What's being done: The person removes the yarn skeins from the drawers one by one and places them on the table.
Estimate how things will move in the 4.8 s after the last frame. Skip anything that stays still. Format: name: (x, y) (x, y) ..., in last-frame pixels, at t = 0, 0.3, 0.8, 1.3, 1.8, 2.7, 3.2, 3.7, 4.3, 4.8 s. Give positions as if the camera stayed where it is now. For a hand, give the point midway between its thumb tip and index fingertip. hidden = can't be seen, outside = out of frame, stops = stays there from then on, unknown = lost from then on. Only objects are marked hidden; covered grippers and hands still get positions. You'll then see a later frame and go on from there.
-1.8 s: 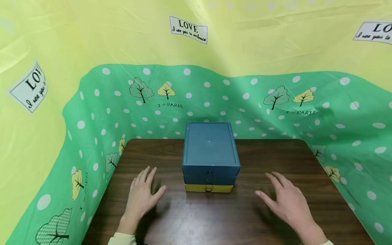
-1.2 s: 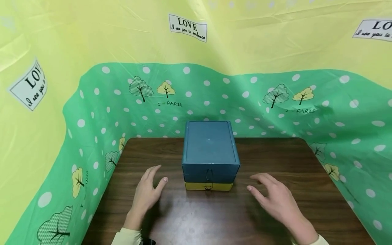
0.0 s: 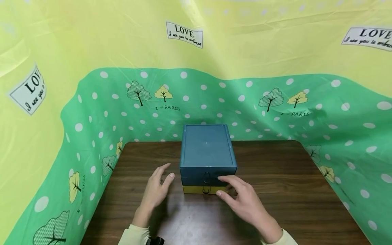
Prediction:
blue plastic drawer: (208, 176) (208, 176) (208, 176) (208, 176) (208, 177) (208, 182) (210, 186) (210, 190) stops
left hand: (177, 169) (180, 168) (188, 160) (190, 155) stops
right hand: (223, 187) (218, 188) (214, 187) (211, 188) (212, 189) (213, 201) (215, 211) (216, 223) (223, 218) (229, 202)

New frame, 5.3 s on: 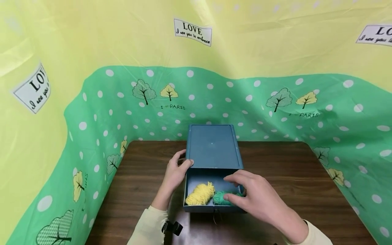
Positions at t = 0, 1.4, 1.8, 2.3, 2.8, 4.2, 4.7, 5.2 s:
green yarn skein: (224, 198) (224, 198) (226, 193) (236, 185) (261, 173) (256, 185) stops
right hand: (230, 190) (224, 201) (225, 194) (233, 183) (258, 166) (261, 177) (260, 178) (265, 166)

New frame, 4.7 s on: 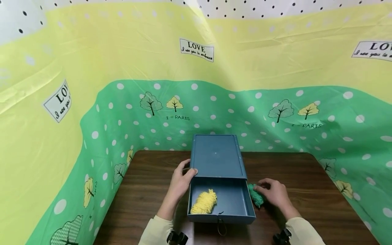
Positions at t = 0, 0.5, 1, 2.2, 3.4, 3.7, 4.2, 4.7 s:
yellow yarn skein: (205, 203) (205, 203) (205, 203) (205, 203) (205, 205) (206, 202) (212, 195) (230, 182)
right hand: (264, 187) (268, 174) (261, 171) (218, 196) (211, 206) (213, 203) (222, 195) (242, 182)

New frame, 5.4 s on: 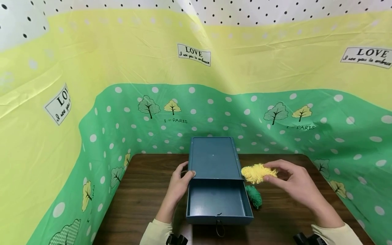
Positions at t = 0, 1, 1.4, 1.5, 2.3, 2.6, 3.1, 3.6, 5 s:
yellow yarn skein: (258, 174) (271, 186) (271, 193) (271, 194) stops
right hand: (271, 173) (281, 187) (281, 194) (282, 195) (282, 190) (276, 189) (266, 193) (249, 210) (222, 235)

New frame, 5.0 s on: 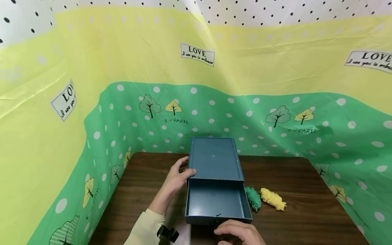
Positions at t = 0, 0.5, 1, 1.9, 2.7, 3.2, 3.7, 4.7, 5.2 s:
blue plastic drawer: (217, 201) (220, 202) (217, 194) (217, 190) stops
right hand: (223, 239) (227, 237) (222, 220) (220, 200) (227, 198) (226, 205) (220, 209) (220, 212) (220, 226)

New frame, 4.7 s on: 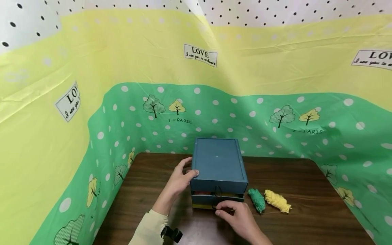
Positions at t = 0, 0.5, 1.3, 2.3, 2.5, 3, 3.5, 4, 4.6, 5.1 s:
blue drawer with yellow front: (217, 199) (218, 206) (219, 214) stops
right hand: (222, 212) (222, 226) outside (229, 243) (231, 236) (230, 220) (226, 219) (223, 224) stops

